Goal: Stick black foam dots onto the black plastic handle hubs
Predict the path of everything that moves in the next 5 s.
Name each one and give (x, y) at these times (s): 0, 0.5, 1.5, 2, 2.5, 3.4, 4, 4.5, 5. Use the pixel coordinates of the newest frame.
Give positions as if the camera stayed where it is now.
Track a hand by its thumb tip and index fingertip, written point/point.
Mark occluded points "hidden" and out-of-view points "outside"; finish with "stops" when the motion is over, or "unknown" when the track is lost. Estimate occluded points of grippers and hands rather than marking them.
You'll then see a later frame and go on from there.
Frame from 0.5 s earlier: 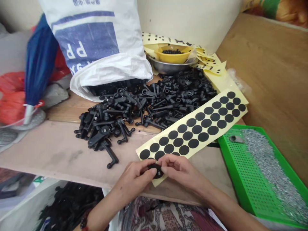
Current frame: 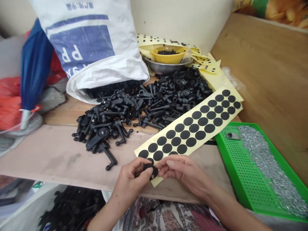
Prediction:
black plastic crank handle: (149, 172) (139, 187) hidden hidden hidden hidden hidden hidden hidden
black plastic crank handle: (108, 155) (108, 155) (108, 155) (108, 155) (114, 161) (150, 165) stops
black foam dot: (151, 171) (139, 184) hidden hidden hidden hidden hidden hidden hidden
black foam dot: hidden (149, 163) (151, 169) (145, 172) (151, 160) (155, 163) (154, 165) stops
left hand: (153, 170)/(152, 168) (139, 184)/(142, 181) (154, 184)/(151, 177) (126, 178)/(131, 171) (115, 162)/(115, 151) (150, 170)/(156, 156) (147, 164)/(154, 157) (154, 167)/(157, 160) (156, 164)/(155, 162)
right hand: (166, 163)/(158, 167) (151, 181)/(140, 176) (154, 167)/(155, 170) (155, 172)/(155, 178) (155, 168)/(161, 173) (161, 161)/(167, 166) (159, 164)/(166, 167) (160, 164)/(166, 168) (163, 164)/(158, 167)

